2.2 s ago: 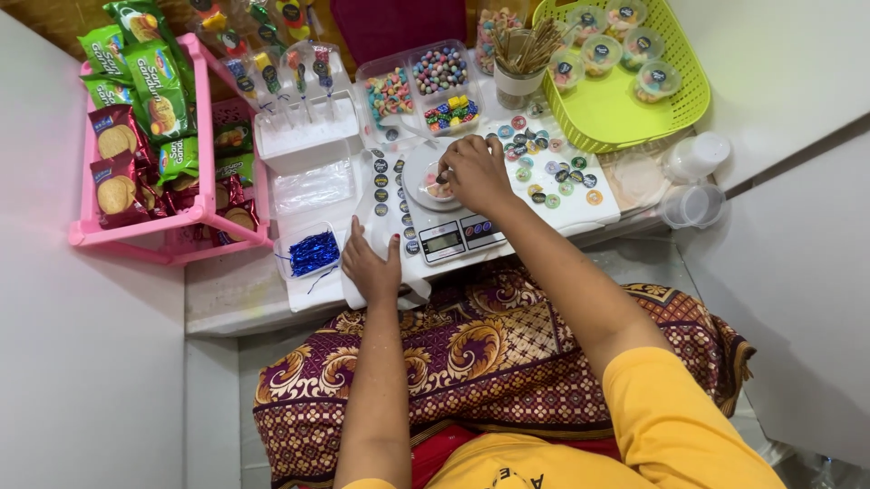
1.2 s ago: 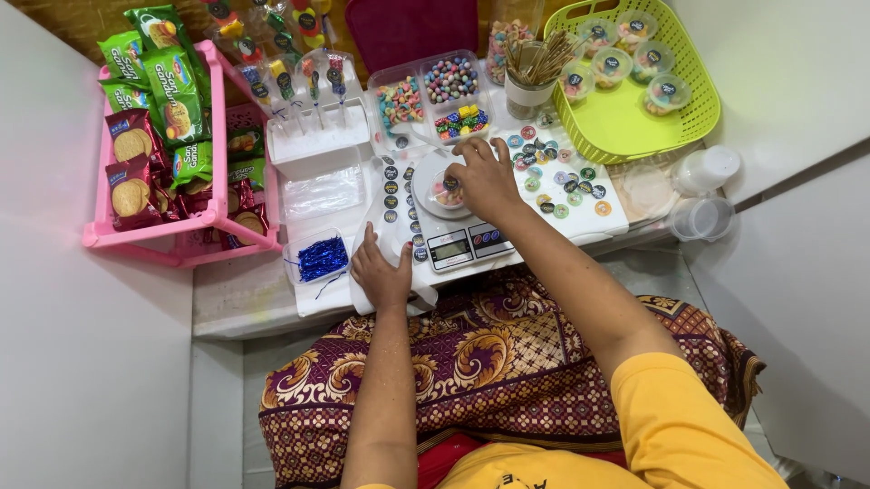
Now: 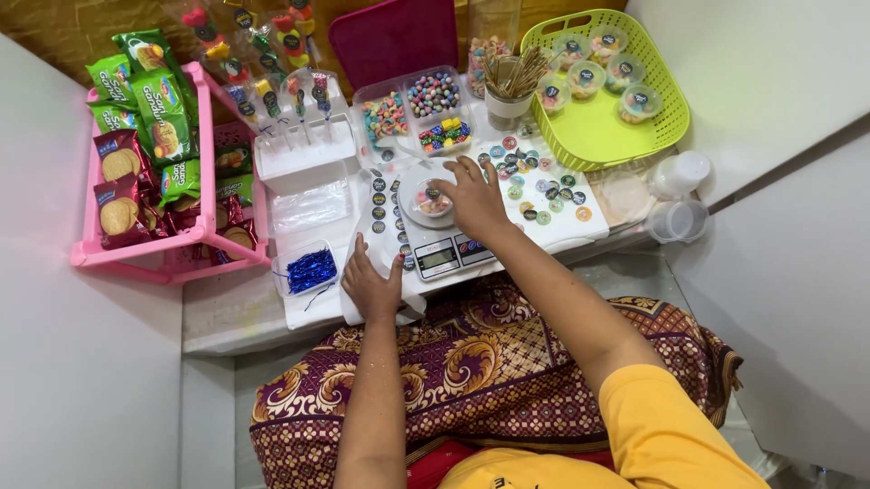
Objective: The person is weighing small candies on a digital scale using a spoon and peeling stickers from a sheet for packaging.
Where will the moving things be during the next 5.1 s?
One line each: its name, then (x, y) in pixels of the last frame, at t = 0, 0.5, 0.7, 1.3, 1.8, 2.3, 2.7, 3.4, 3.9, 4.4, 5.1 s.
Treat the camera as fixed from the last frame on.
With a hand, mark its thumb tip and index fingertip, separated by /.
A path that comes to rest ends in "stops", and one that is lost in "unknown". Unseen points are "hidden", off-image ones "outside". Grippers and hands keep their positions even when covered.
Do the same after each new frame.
lidded clear cup of pastel candies: (432, 200) (432, 200) (434, 201) (539, 134) (604, 122) (602, 112) (600, 106) stops
round black sticker: (432, 193) (431, 193) (434, 194) (540, 128) (604, 117) (607, 109) (609, 107) stops
left hand: (404, 253)/(360, 234) (403, 252)/(362, 232) (399, 251)/(361, 232) (388, 244)/(359, 230) (392, 244)/(362, 228) (393, 243)/(364, 229) (395, 244)/(366, 230) stops
right hand: (462, 194)/(434, 187) (454, 188)/(459, 173) (454, 196)/(455, 186) (565, 134)/(566, 124) (624, 121)/(624, 112) (616, 127)/(611, 127) (601, 121)/(597, 112) (500, 219)/(499, 202) (491, 218)/(494, 204) (545, 187)/(549, 171) (666, 176)/(703, 159)

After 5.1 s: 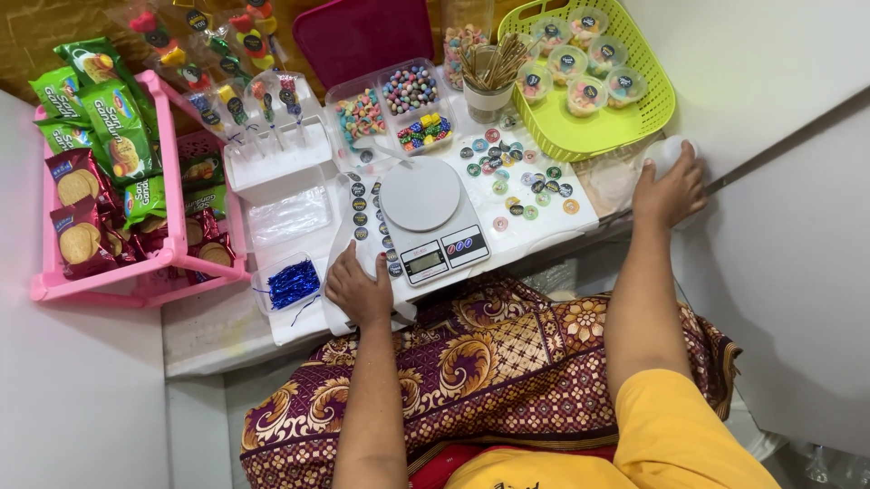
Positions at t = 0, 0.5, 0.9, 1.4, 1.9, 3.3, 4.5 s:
small clear plastic cup: (667, 155) (681, 150) (677, 142) (533, 168) (530, 169) (533, 170) (515, 176)
round clear plastic lid: hidden hidden (671, 149) (525, 169) (522, 171) (524, 172) (519, 165)
right hand: (649, 163)/(685, 143) (661, 158)/(705, 136) (647, 145)/(706, 124) (511, 188)/(555, 143) (509, 188)/(545, 145) (514, 189)/(543, 145) (498, 196)/(532, 158)

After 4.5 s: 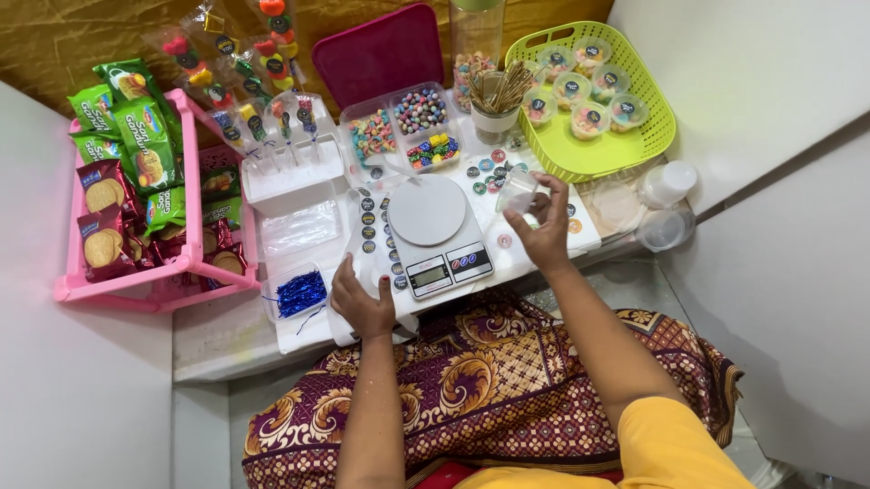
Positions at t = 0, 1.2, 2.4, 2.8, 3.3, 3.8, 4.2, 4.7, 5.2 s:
small clear plastic cup: (519, 192) (445, 237) (415, 222) stops
round clear plastic lid: (523, 181) (400, 257) (374, 241) (371, 241) stops
left hand: (389, 274)/(353, 253) (397, 273)/(392, 257) (385, 259)/(365, 236) (385, 257)/(367, 235) (391, 260)/(366, 238) stops
right hand: (503, 211)/(536, 174) (445, 259)/(449, 220) (477, 233)/(471, 203) (490, 226)/(491, 206) (483, 230)/(489, 221) (483, 231)/(491, 213) (484, 231)/(492, 214) (488, 220)/(490, 210) (417, 179)/(412, 172)

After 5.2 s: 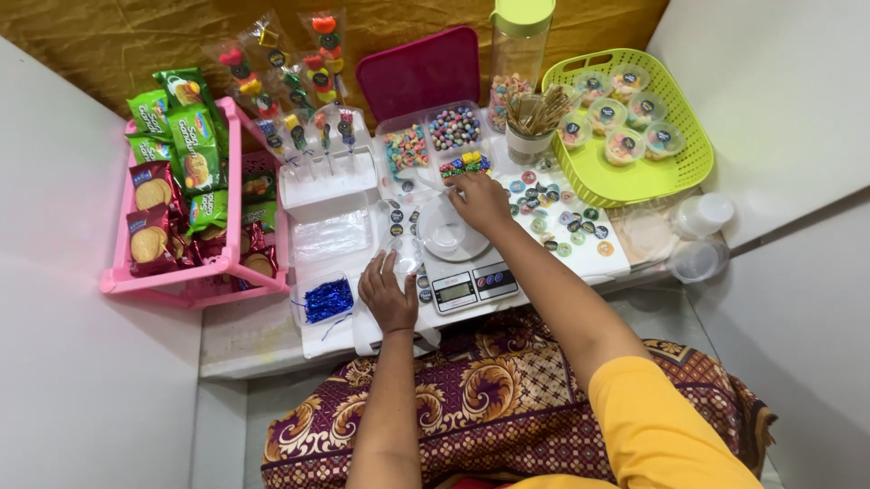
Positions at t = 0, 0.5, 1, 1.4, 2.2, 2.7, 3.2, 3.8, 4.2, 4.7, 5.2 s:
small metal spoon: (443, 189) (422, 166) (414, 150) (412, 133) (418, 174) (424, 158) (419, 164) (431, 160) (430, 164) (453, 167) (461, 217)
right hand: (450, 192)/(446, 184) (441, 173)/(436, 167) (417, 155)/(413, 144) (424, 144)/(413, 132) (430, 173)/(421, 170) (435, 158)/(429, 150) (426, 166)/(422, 163) (441, 158)/(435, 154) (434, 164)/(429, 164) (456, 161)/(450, 160) (477, 215)/(466, 212)

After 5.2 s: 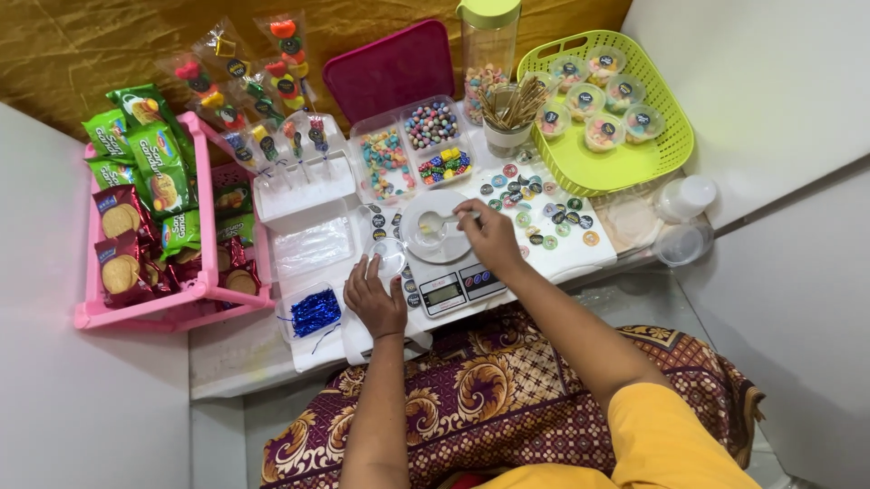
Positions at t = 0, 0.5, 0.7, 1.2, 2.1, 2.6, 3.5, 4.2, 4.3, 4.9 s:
small metal spoon: (447, 219) (443, 227) (443, 229) (442, 230) (403, 164) (411, 172) (404, 164) (444, 179) (446, 185) (444, 215)
right hand: (464, 215)/(453, 213) (456, 227)/(448, 225) (453, 229)/(446, 226) (449, 226)/(444, 225) (414, 169)/(407, 165) (418, 168)/(415, 166) (409, 161)/(403, 157) (460, 168)/(453, 165) (470, 178)/(463, 176) (452, 216)/(445, 212)

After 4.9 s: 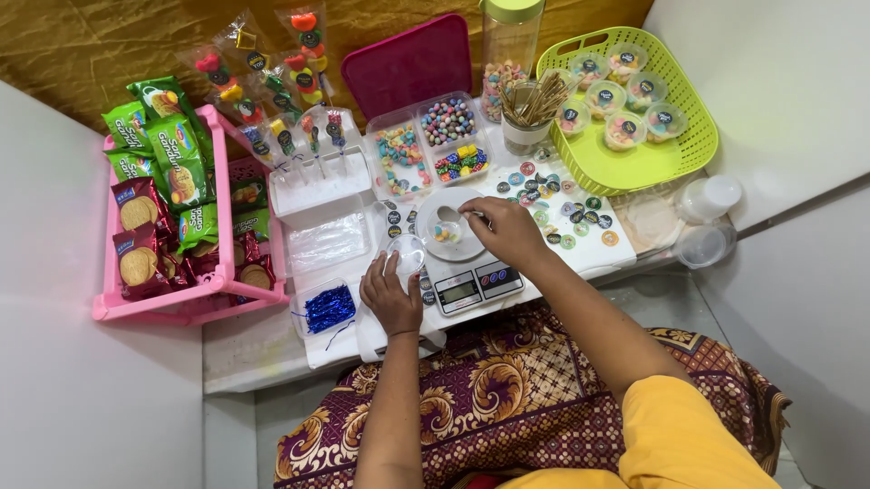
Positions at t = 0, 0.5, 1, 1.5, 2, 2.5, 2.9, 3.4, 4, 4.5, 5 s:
small metal spoon: (462, 213) (461, 218) (462, 216) (449, 184) (408, 167) (421, 159) (427, 166) (430, 174) (451, 166) (463, 208) (462, 213)
right hand: (470, 214)/(463, 210) (466, 219)/(461, 215) (468, 213)/(462, 211) (458, 182)/(454, 174) (418, 173)/(410, 168) (431, 162)/(427, 158) (433, 166)/(428, 161) (449, 167)/(443, 163) (464, 160)/(456, 158) (469, 208)/(460, 203) (466, 212)/(459, 209)

